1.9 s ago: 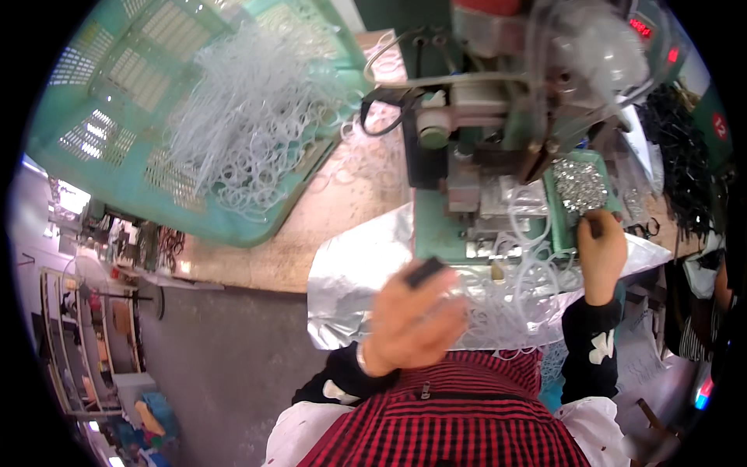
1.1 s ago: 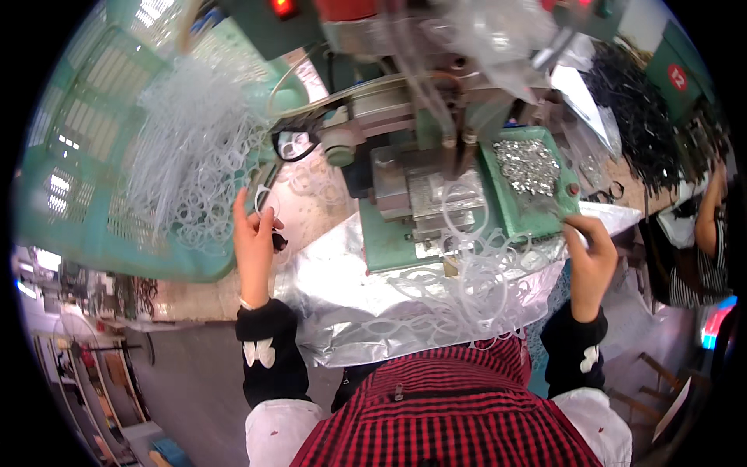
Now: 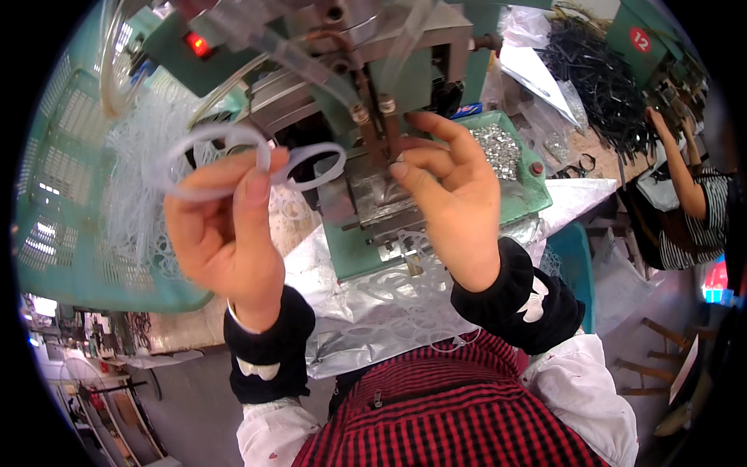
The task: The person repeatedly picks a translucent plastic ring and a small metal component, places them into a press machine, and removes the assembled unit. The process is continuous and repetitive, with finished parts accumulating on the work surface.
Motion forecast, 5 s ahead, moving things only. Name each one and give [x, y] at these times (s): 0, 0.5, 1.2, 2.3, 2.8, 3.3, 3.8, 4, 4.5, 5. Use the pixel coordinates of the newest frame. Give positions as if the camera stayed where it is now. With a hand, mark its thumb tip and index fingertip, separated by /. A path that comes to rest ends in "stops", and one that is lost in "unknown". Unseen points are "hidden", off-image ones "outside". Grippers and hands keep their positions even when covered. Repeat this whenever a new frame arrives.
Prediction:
translucent plastic eyeglass frame: [259, 166] [294, 254] [432, 243] [420, 244] [420, 244] hidden hidden hidden hidden hidden
translucent plastic eyeglass frame: hidden hidden hidden hidden [267, 221] [285, 231] [418, 248] stops
bunch of translucent eyeglass frames: [414, 313] [414, 313] [414, 313] [414, 313] [414, 313] [414, 313] [414, 313] [414, 313] [435, 324] hidden
left hand: [248, 177]/[236, 169] [300, 254]/[278, 235] [418, 257]/[415, 265] [238, 183]/[238, 181] [274, 225]/[284, 227] [280, 229]/[292, 223] [405, 260]/[416, 257] [397, 303]/[395, 284] [402, 345]/[395, 330] [228, 226]/[230, 233]
right hand: [398, 172]/[410, 125] [410, 187]/[411, 161] [495, 140]/[494, 121] [516, 190]/[516, 182] [415, 173]/[423, 146] [414, 194]/[416, 135] [479, 152]/[475, 143] [458, 153]/[458, 145] [503, 160]/[502, 152] [530, 182]/[528, 173]

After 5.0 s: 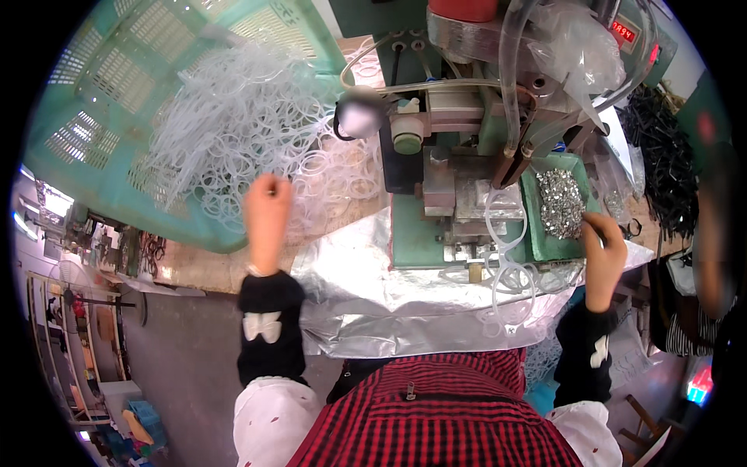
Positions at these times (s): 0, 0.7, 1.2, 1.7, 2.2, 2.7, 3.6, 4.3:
translucent plastic eyeglass frame: hidden [314, 179] [384, 123] [384, 195] [413, 126] [358, 181] [379, 146] [514, 256]
left hand: [284, 183]/[282, 190] [296, 168]/[300, 157] [362, 121]/[350, 114] [397, 195]/[381, 174] [397, 115]/[396, 99] [343, 166]/[332, 153] [368, 155]/[353, 147] [496, 271]/[500, 277]
right hand: [587, 227]/[588, 217] [496, 185]/[513, 141] [502, 184]/[516, 149] [555, 192]/[563, 178] [578, 187]/[579, 185] [494, 181]/[519, 138] [492, 186]/[513, 174] [594, 201]/[609, 178]

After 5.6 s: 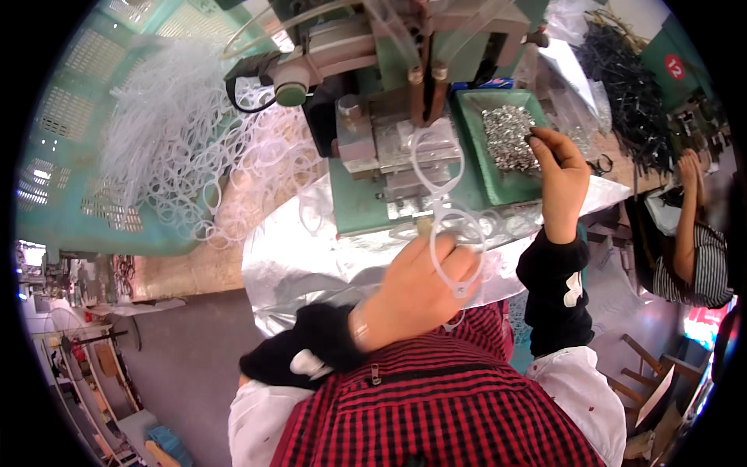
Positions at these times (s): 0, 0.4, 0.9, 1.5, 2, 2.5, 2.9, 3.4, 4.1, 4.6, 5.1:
translucent plastic eyeglass frame: hidden hidden [260, 168] [442, 204] [441, 206] [441, 206] [441, 206] [441, 206] hidden hidden hidden
translucent plastic eyeglass frame: hidden hidden hidden hidden hidden hidden [250, 155] [210, 174] [443, 206] stops
left hand: [462, 276]/[474, 262] [377, 267]/[366, 256] [263, 171]/[269, 178] [435, 220]/[431, 233] [187, 276]/[179, 268] [239, 167]/[242, 181] [235, 136]/[249, 148] [173, 180]/[184, 154] [429, 224]/[439, 223] [218, 209]/[209, 206] [203, 146]/[210, 154]
right hand: [534, 142]/[536, 132] [529, 163]/[529, 144] [416, 122]/[429, 80] [541, 186]/[545, 167] [531, 146]/[533, 137] [532, 138]/[532, 129] [493, 150]/[488, 134] [428, 126]/[445, 78] [531, 173]/[537, 155] [531, 142]/[529, 131] [512, 130]/[513, 119]

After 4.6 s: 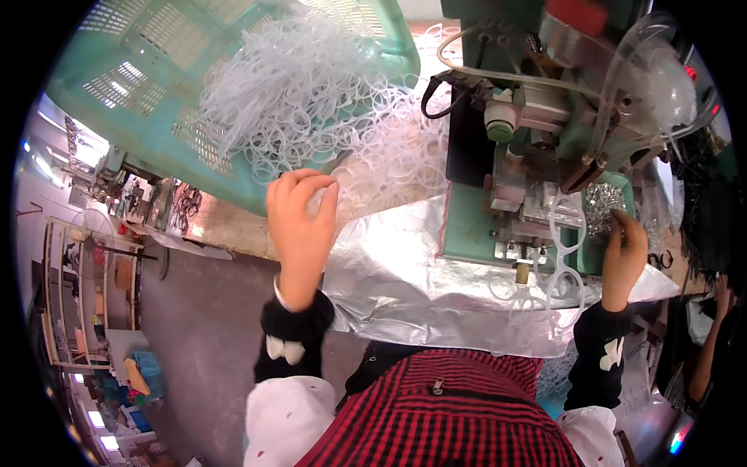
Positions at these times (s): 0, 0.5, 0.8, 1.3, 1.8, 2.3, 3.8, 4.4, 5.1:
translucent plastic eyeglass frame: hidden hidden hidden [365, 164] [511, 239] [554, 261] [551, 251] hidden hidden
translucent plastic eyeglass frame: hidden hidden hidden hidden hidden hidden [393, 175] [559, 249] [566, 261]
left hand: [336, 188]/[328, 182] [326, 122]/[328, 132] [337, 193]/[340, 188] [371, 176]/[372, 168] [525, 243]/[529, 226] [539, 278]/[549, 277] [393, 176]/[392, 172] [533, 258]/[551, 265] [345, 197]/[341, 183]
right hand: [618, 223]/[619, 212] [607, 207]/[610, 198] [631, 279]/[636, 269] [567, 192]/[587, 160] [576, 213]/[588, 164] [601, 230]/[609, 224] [571, 188]/[593, 154] [610, 201]/[617, 171] [614, 225]/[618, 222]

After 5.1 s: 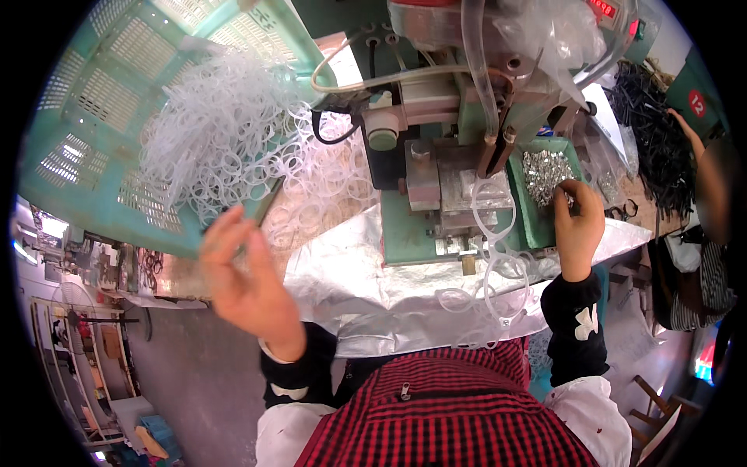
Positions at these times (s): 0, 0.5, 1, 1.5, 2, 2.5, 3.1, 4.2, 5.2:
translucent plastic eyeglass frame: hidden hidden [305, 160] [339, 146] [501, 242] [496, 245] [496, 245] hidden hidden
translucent plastic eyeglass frame: hidden hidden hidden hidden hidden hidden hidden [357, 135] [499, 245]
left hand: [269, 233]/[260, 222] [323, 157]/[321, 162] [313, 160]/[312, 163] [325, 167]/[314, 143] [486, 258]/[495, 263] [330, 306]/[317, 281] [273, 235]/[272, 231] [371, 150]/[373, 100] [429, 306]/[443, 295]
right hand: [562, 192]/[566, 189] [565, 200]/[569, 189] [514, 173]/[524, 143] [487, 172]/[503, 132] [580, 198]/[587, 179] [561, 190]/[566, 187] [591, 229]/[596, 221] [492, 174]/[503, 127] [557, 209]/[562, 206]

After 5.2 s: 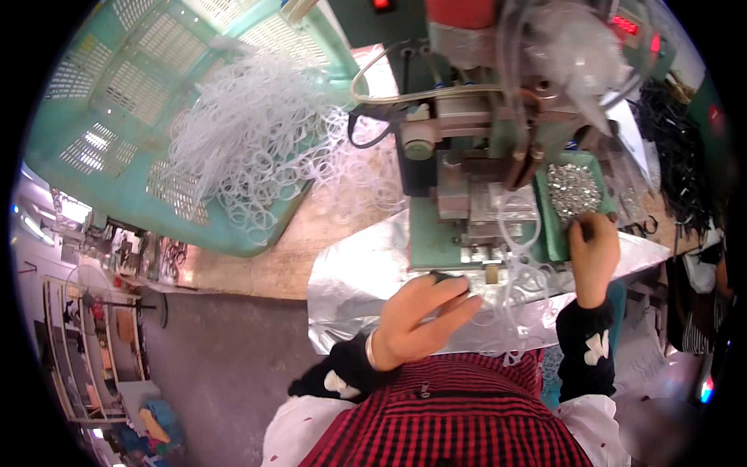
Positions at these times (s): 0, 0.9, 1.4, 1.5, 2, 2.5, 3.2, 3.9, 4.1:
translucent plastic eyeglass frame: hidden hidden [338, 180] [336, 186] [523, 266] [527, 255] [518, 256] stops
translucent plastic eyeglass frame: hidden hidden hidden hidden hidden hidden hidden [322, 188] [358, 198]
left hand: [451, 311]/[466, 301] [370, 195]/[377, 181] [355, 201]/[349, 194] [345, 192]/[340, 183] [487, 276]/[499, 277] [500, 291]/[513, 286] [315, 175]/[315, 170] [326, 187]/[328, 173] [349, 207]/[341, 191]
right hand: [579, 224]/[584, 221] [597, 246]/[601, 241] [520, 184]/[533, 156] [520, 188]/[536, 154] [561, 199]/[572, 159] [579, 224]/[584, 224] [593, 226]/[597, 216] [523, 188]/[542, 153] [520, 189]/[537, 149]

